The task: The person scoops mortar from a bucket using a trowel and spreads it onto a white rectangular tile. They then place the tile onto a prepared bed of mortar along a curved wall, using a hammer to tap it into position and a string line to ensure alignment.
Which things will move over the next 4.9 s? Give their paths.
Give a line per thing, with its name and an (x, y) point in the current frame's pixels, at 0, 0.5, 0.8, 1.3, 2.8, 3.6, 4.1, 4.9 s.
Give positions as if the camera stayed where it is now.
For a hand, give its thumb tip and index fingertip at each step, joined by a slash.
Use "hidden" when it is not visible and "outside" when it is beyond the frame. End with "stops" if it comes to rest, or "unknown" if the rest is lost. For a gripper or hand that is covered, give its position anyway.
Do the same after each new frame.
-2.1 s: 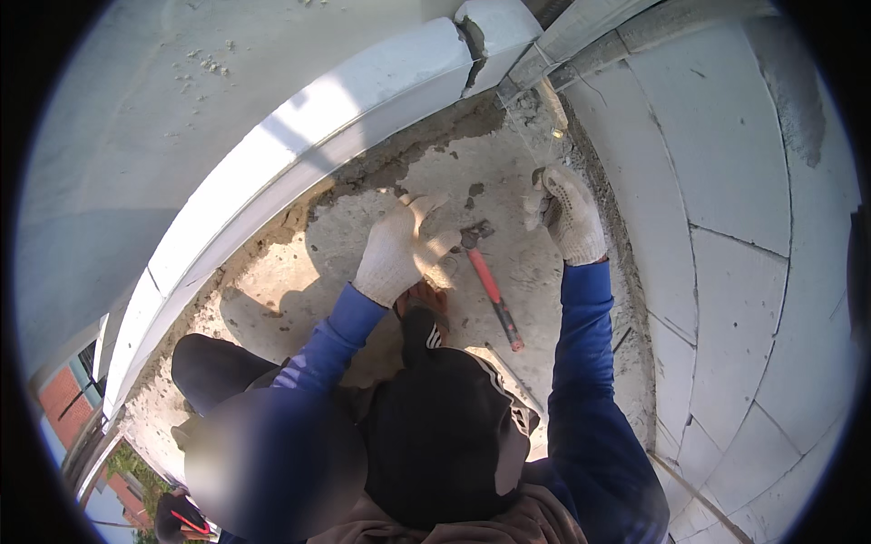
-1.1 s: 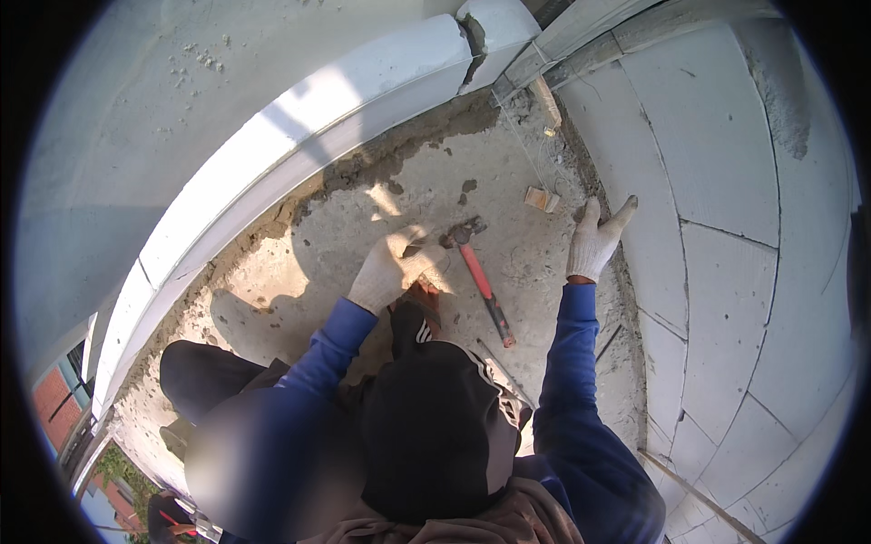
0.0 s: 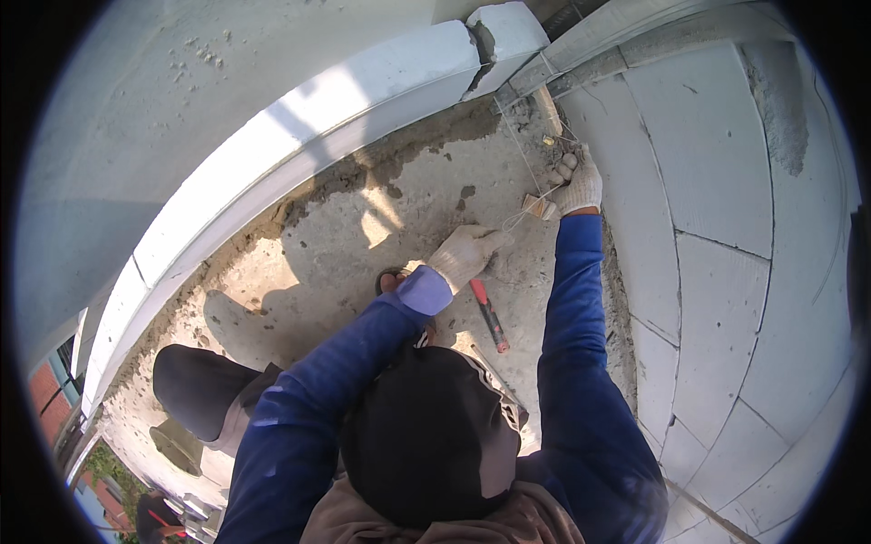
small wooden string spool: (539, 207) (539, 207) (539, 207) (530, 191) hidden (443, 239) hidden hidden
white string line: (521, 215) (526, 222) (527, 229) (565, 202) (584, 221) (469, 176) (299, 326) (269, 443)
left hand: (510, 239)/(514, 250) (464, 286)/(469, 259) (450, 281)/(454, 257) (450, 248)/(452, 248) (519, 183)/(526, 151) (430, 237)/(439, 243) (142, 512)/(144, 508) (175, 414)/(172, 379)
right hand: (581, 139)/(563, 139) (576, 179)/(563, 186) (630, 176)/(618, 174) (591, 221)/(592, 228) (611, 272)/(603, 281) (562, 218)/(602, 211) (490, 114)/(467, 114) (220, 454)/(204, 454)

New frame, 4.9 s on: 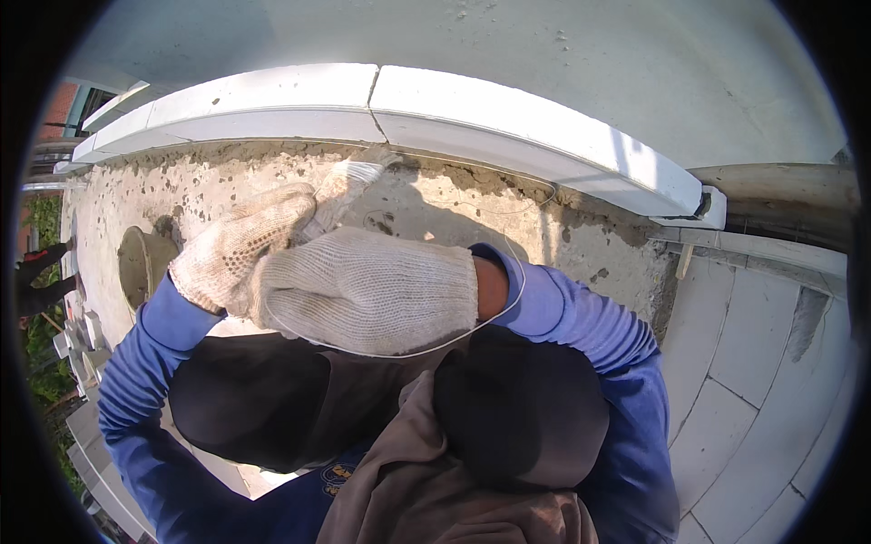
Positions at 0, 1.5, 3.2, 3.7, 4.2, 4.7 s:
white string line: (408, 355) (40, 292) (198, 275) (169, 270) (285, 145) hidden
right hand: (318, 326)/(284, 310) (88, 151)/(118, 159) (234, 201)/(204, 147) (145, 211)/(121, 152) (365, 306)/(363, 281) (298, 344)/(299, 327)

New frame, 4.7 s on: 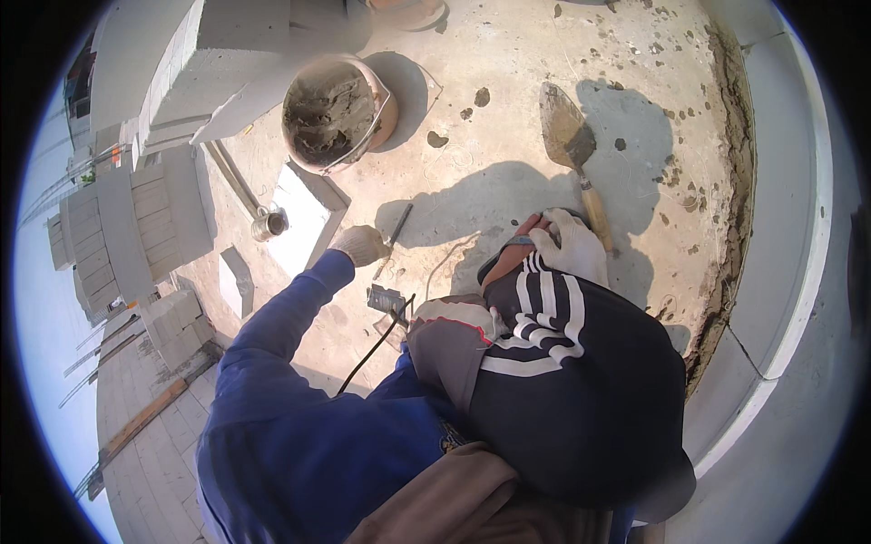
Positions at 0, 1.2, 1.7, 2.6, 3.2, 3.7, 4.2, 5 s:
red-handled hammer: hidden (537, 382) (537, 376) (603, 496) (601, 490) (603, 488) (604, 493) (596, 469)
left hand: (389, 254)/(377, 247) (785, 261)/(766, 233) (678, 500)/(687, 497) (640, 500)/(653, 510) (641, 499)/(653, 508) stops
right hand: (539, 231)/(552, 216) (432, 352)/(423, 352) (516, 409)/(516, 415) (589, 522)/(588, 528) (587, 522)/(589, 525) (587, 519)/(590, 522) (589, 524)/(590, 525) (579, 508)/(579, 506)

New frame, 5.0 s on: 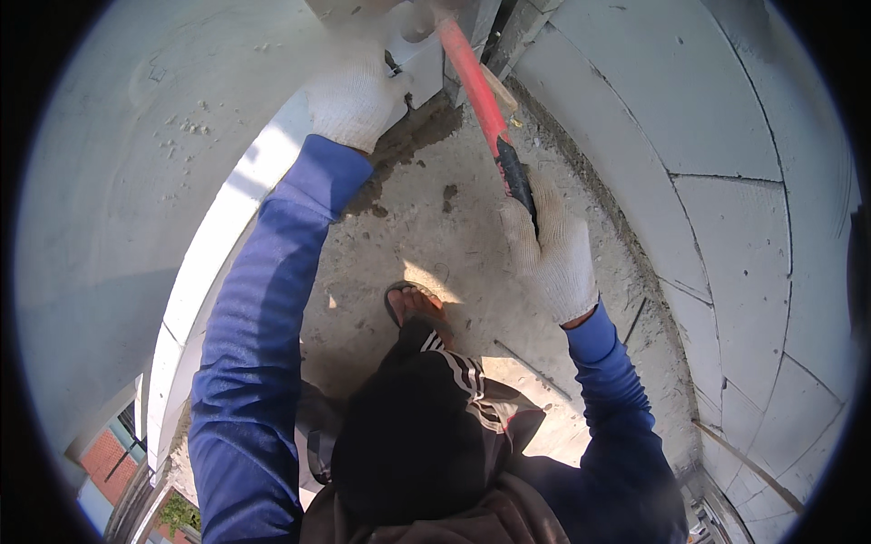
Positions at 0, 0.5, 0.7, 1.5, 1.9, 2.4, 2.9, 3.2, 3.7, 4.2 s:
red-handled hammer: (497, 133) (443, 195) (431, 185) (482, 151) (466, 84) (456, 93) (449, 101) (502, 238) (477, 275) (444, 301)
left hand: (401, 79)/(383, 36) (403, 70)/(385, 26) (393, 72)/(378, 29) (399, 73)/(385, 30) (399, 72)/(389, 32) (364, 145)/(329, 80) (401, 102)/(389, 47) (402, 99)/(386, 50) (369, 122)/(353, 69) (336, 271)/(332, 260)
right hand: (509, 212)/(519, 189) (429, 221)/(420, 229) (413, 212)/(404, 222) (489, 223)/(502, 190) (495, 166)/(517, 132) (492, 169)/(507, 142) (499, 181)/(517, 150) (508, 283)/(519, 265) (501, 309)/(510, 290) (545, 81)/(524, 86)

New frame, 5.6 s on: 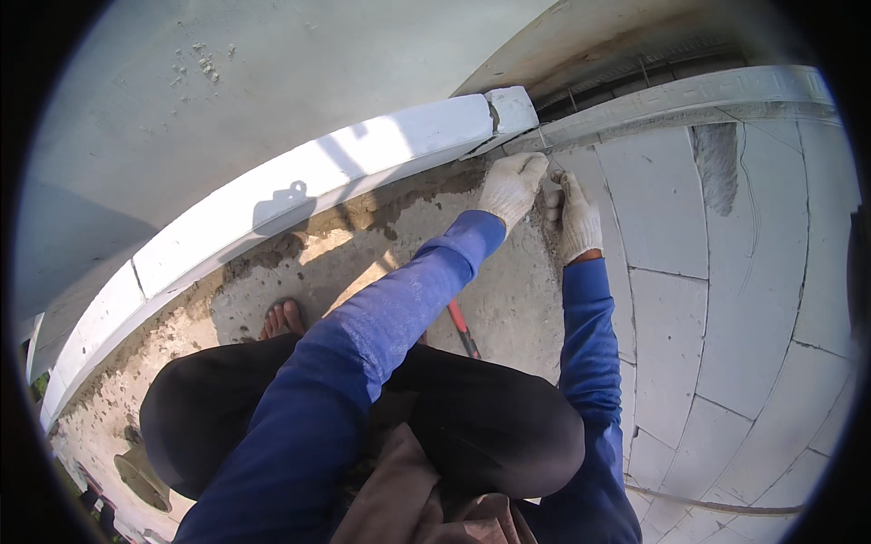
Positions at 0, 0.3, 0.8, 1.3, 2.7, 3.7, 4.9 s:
red-handled hammer: (459, 321) (459, 321) (461, 309) (487, 261) (469, 211) (464, 283) (489, 287)
left hand: (545, 162)/(546, 167) (553, 183)/(553, 177) (511, 149)/(511, 121) (511, 136)/(525, 105) (497, 125)/(516, 105) (247, 333)/(292, 262) (493, 122)/(495, 94)
right hand: (566, 175)/(551, 177) (569, 182)/(558, 183) (444, 326)/(462, 319) (451, 251)/(437, 255) (451, 202)/(437, 207) (461, 307)/(482, 291) (472, 299)/(479, 289)

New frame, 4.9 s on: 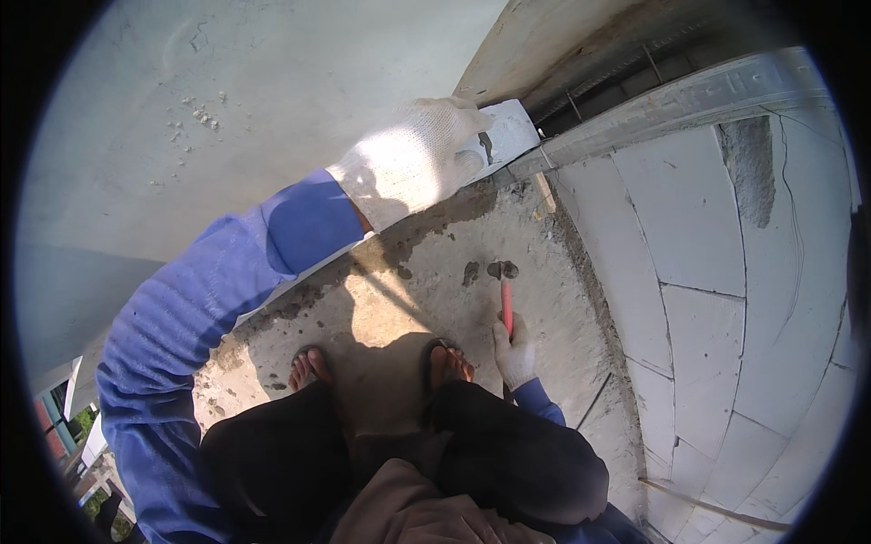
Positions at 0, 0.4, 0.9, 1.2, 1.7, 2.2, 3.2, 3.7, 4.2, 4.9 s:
red-handled hammer: (508, 324) (606, 271) (557, 212) (557, 213) (550, 252) (496, 333) stops
left hand: (478, 158)/(478, 120) (493, 141)/(483, 129) (502, 136)/(491, 126) (495, 127)/(505, 117) (499, 136)/(493, 118) (502, 131)/(497, 114) (361, 400)/(377, 358) (438, 315)/(447, 284) (557, 180)/(556, 172) (554, 169)/(555, 174)
right hand: (497, 327)/(505, 315) (594, 279)/(587, 263) (548, 183)/(558, 190) (550, 184)/(558, 187) (538, 250)/(547, 236) (487, 341)/(501, 326) (621, 239)/(613, 236) (575, 185)/(567, 192) (573, 192)/(572, 187) (560, 211)/(562, 200)

